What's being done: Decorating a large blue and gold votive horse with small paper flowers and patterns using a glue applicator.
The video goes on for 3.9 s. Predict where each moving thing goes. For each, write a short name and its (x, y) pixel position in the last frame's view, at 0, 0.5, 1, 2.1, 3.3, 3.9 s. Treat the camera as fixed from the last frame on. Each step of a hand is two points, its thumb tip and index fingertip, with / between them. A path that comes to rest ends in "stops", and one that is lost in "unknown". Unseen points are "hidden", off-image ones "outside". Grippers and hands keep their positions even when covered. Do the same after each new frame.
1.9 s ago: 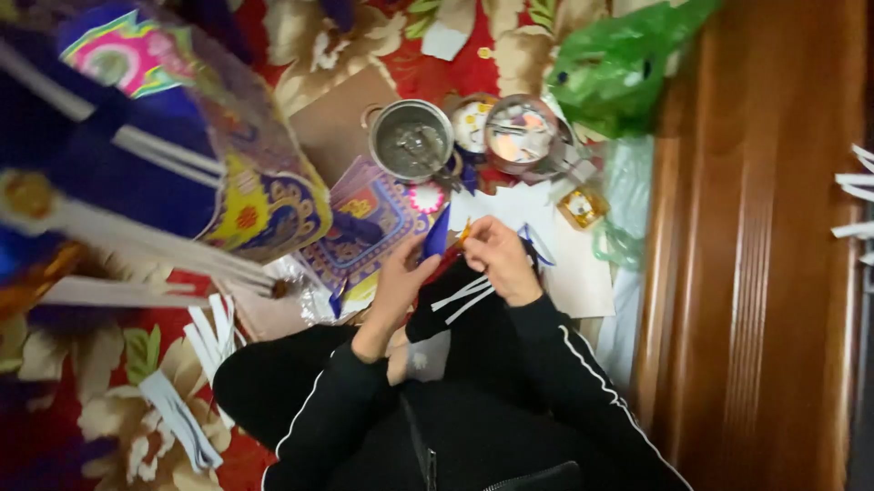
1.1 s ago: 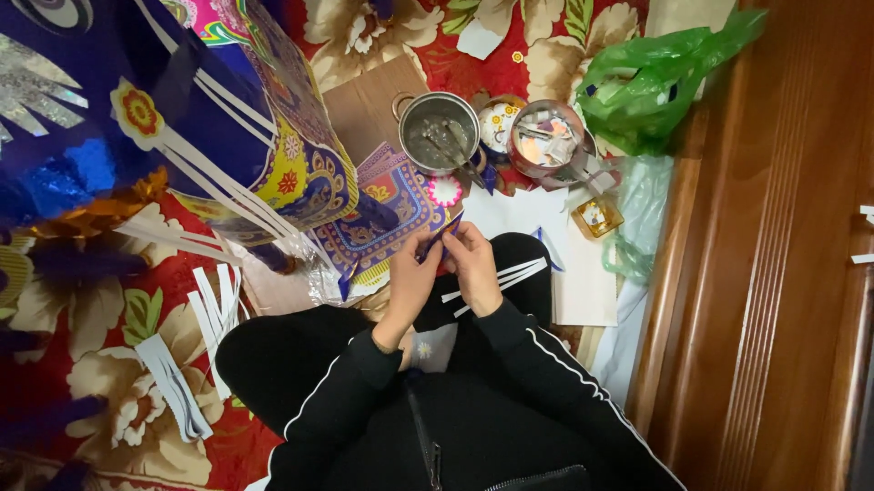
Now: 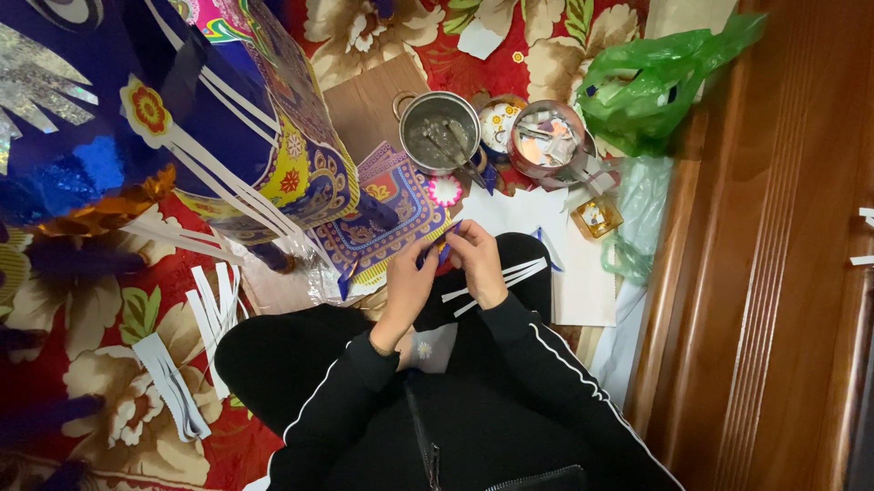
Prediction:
blue paper horse ear with orange centre: (442, 241) (437, 249) (436, 271) (346, 272) (332, 264) (329, 268)
dark glue applicator stick: (462, 160) (462, 160) (462, 160) (459, 146) (442, 170) (428, 182)
left hand: (436, 250)/(440, 246) (430, 260)/(433, 253) (433, 304)/(430, 275) (362, 299)/(360, 276) (343, 285)/(345, 273) (344, 293)/(348, 285)
right hand: (446, 233)/(449, 234) (448, 234)/(448, 232) (446, 251)/(446, 248) (480, 168)/(477, 165) (457, 200)/(455, 194) (439, 205)/(442, 189)

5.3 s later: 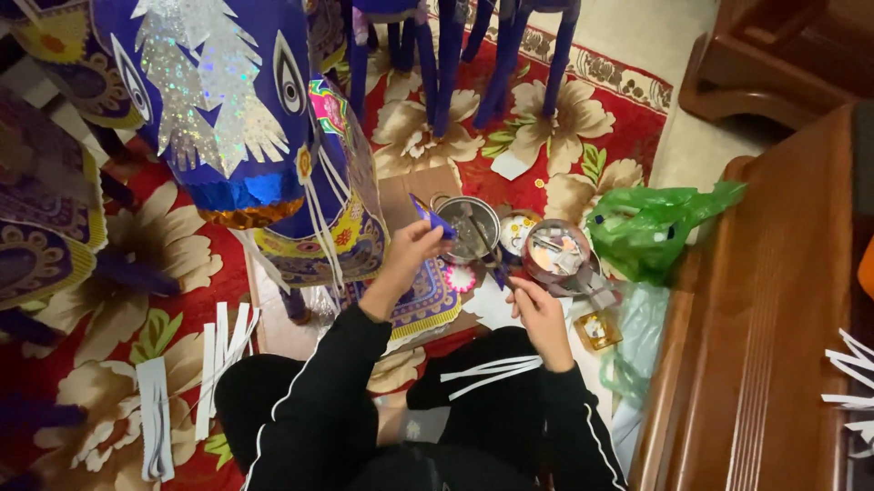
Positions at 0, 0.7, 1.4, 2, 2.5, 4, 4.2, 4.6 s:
blue paper horse ear with orange centre: (432, 218) (428, 206) (432, 206) (425, 208) (420, 208) (410, 297) (414, 300) (371, 308)
second blue paper horse ear: hidden hidden hidden hidden hidden (430, 310) (434, 304) (462, 267)
dark glue applicator stick: (497, 266) (496, 264) (502, 270) (487, 273) (487, 278) (502, 240) stops
left hand: (441, 227)/(444, 230) (443, 219)/(442, 215) (428, 226)/(433, 223) (421, 229)/(429, 236) (431, 231)/(430, 226) (426, 331)/(427, 327) (427, 330)/(430, 325) (383, 331)/(386, 319)
right hand: (521, 292)/(509, 281) (523, 296)/(511, 282) (523, 292)/(514, 281) (518, 304)/(511, 292) (511, 303)/(503, 290) (433, 317)/(438, 314) (440, 326)/(446, 325) (456, 296)/(463, 289)

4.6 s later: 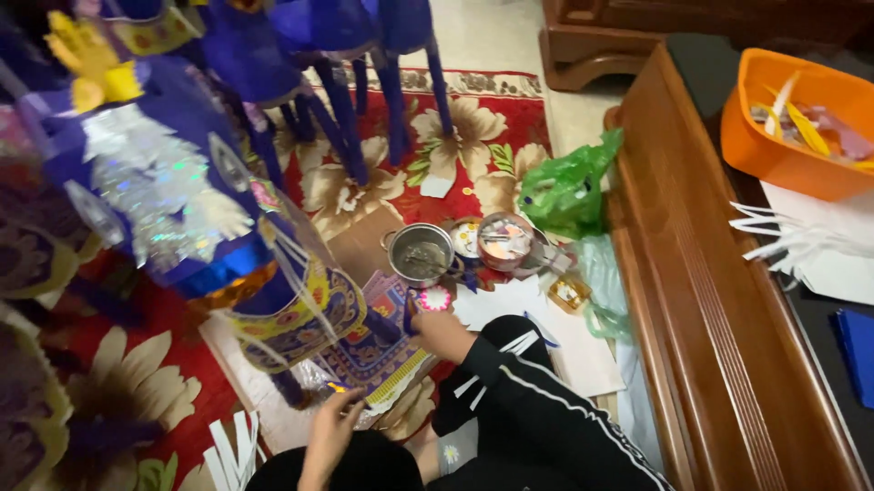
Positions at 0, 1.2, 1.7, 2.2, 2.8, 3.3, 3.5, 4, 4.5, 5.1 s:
blue paper horse ear with orange centre: (341, 390) hidden outside outside outside outside outside hidden hidden hidden
second blue paper horse ear: (411, 312) (137, 71) (136, 87) (156, 73) (144, 91) (134, 87) (133, 95) (125, 119) (119, 114) (114, 100)
left hand: (362, 407)/(362, 394) (18, 177)/outside (35, 189)/outside (39, 211)/outside (37, 232)/outside (44, 231)/outside (68, 218)/(5, 136) (56, 193)/(5, 127) (31, 180)/outside (70, 121)/(28, 99)
right hand: (416, 342)/(421, 333) (138, 146)/(150, 130) (183, 149)/(130, 138) (198, 159)/(156, 129) (194, 176)/(143, 153) (213, 160)/(160, 153) (215, 163)/(155, 151) (192, 160)/(132, 143) (203, 165)/(136, 143) (206, 162)/(119, 137)

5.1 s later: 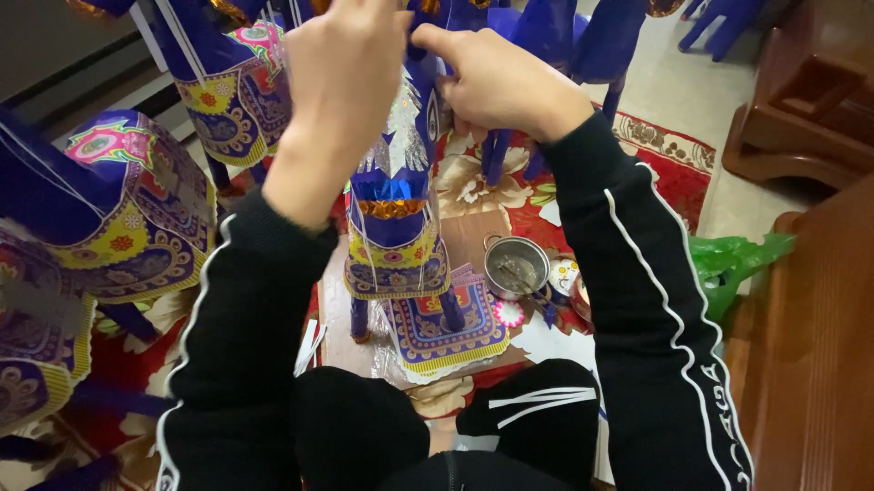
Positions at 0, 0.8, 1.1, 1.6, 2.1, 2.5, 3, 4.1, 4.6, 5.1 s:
stack of pink and white paper flowers: (509, 312) (509, 312) (509, 312) (509, 312) (503, 312) (505, 311) (503, 313) (452, 381) (465, 366) (452, 385)
left hand: (403, 15)/outside (388, 15)/(375, 29) (334, 234)/(324, 223) (446, 400)/(449, 391) (437, 406)/(441, 402) (435, 406)/(438, 401) (437, 402)/(439, 397) (438, 380)/(434, 383) (434, 364)/(426, 368) (449, 370)/(437, 373)
right hand: (459, 84)/(412, 42) (479, 78)/(449, 42) (587, 264)/(588, 252) (574, 335)/(566, 325) (503, 320)/(503, 321) (508, 316)/(507, 319) (507, 321)/(508, 317) (450, 381)/(456, 368) (461, 362)/(463, 350) (452, 389)/(452, 374)

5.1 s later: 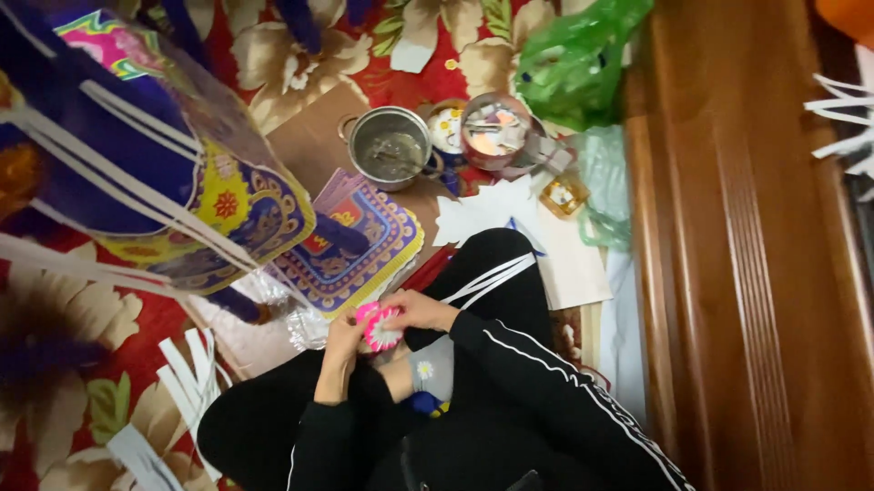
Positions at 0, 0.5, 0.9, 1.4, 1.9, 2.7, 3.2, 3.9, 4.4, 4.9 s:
stack of pink and white paper flowers: (384, 326) (389, 312) (391, 310) (385, 308) (393, 279) (403, 206) stops
single pink paper flower: (366, 315) hidden hidden hidden (360, 296) (366, 298) (361, 305) (375, 311) (365, 322) (369, 330)
round clear tray of paper scraps: (494, 128) (494, 128) (494, 128) (494, 128) (494, 128) (494, 128) (490, 111) (395, 89) (391, 102) (391, 102)
tiny yellow paper flower: (452, 64) (452, 64) (452, 64) (452, 64) (452, 64) (452, 64) (452, 64) (452, 64) (445, 79) (438, 92)
left hand: (375, 311)/(366, 319) (353, 299)/(367, 308) (378, 314)/(380, 300) (376, 312)/(378, 295) (351, 298)/(358, 300) (354, 300)/(361, 295) (346, 303)/(373, 296) (366, 307)/(381, 305) (356, 319)/(362, 313) (361, 318)/(378, 327)
right hand: (382, 334)/(376, 318) (387, 313)/(380, 290) (392, 306)/(382, 290) (390, 304)/(382, 295) (400, 276)/(391, 269) (450, 199)/(455, 202) (493, 144)/(494, 145) (408, 117)/(410, 121) (438, 94)/(427, 76) (438, 102)/(431, 95)

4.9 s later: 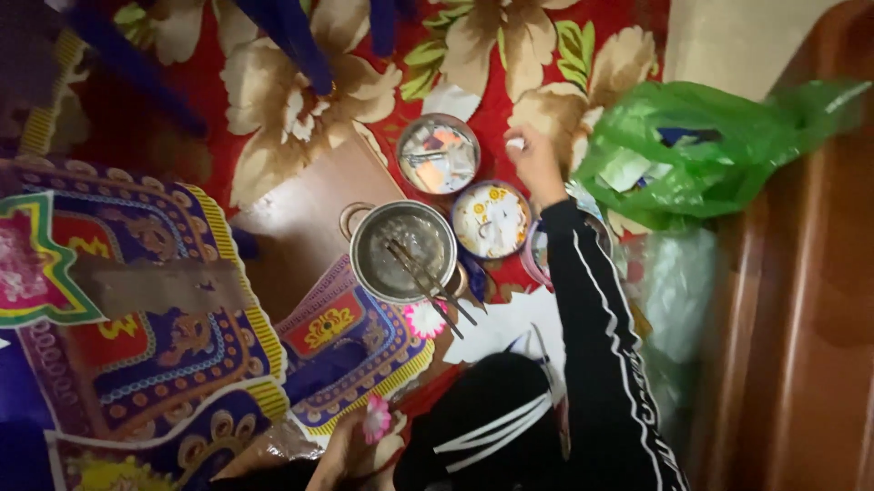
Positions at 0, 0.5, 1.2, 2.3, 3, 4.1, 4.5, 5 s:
bunch of dark blue paper cutouts: (579, 244) (579, 244) (580, 231) (574, 228) (633, 231) (499, 273) stops
right hand: (511, 149)/(505, 139) (566, 226)/(559, 224) (576, 257)/(586, 253) (585, 246)/(589, 219) (625, 240)/(632, 220) (617, 258)/(609, 224) (578, 248)/(581, 225) (583, 246)/(590, 230)

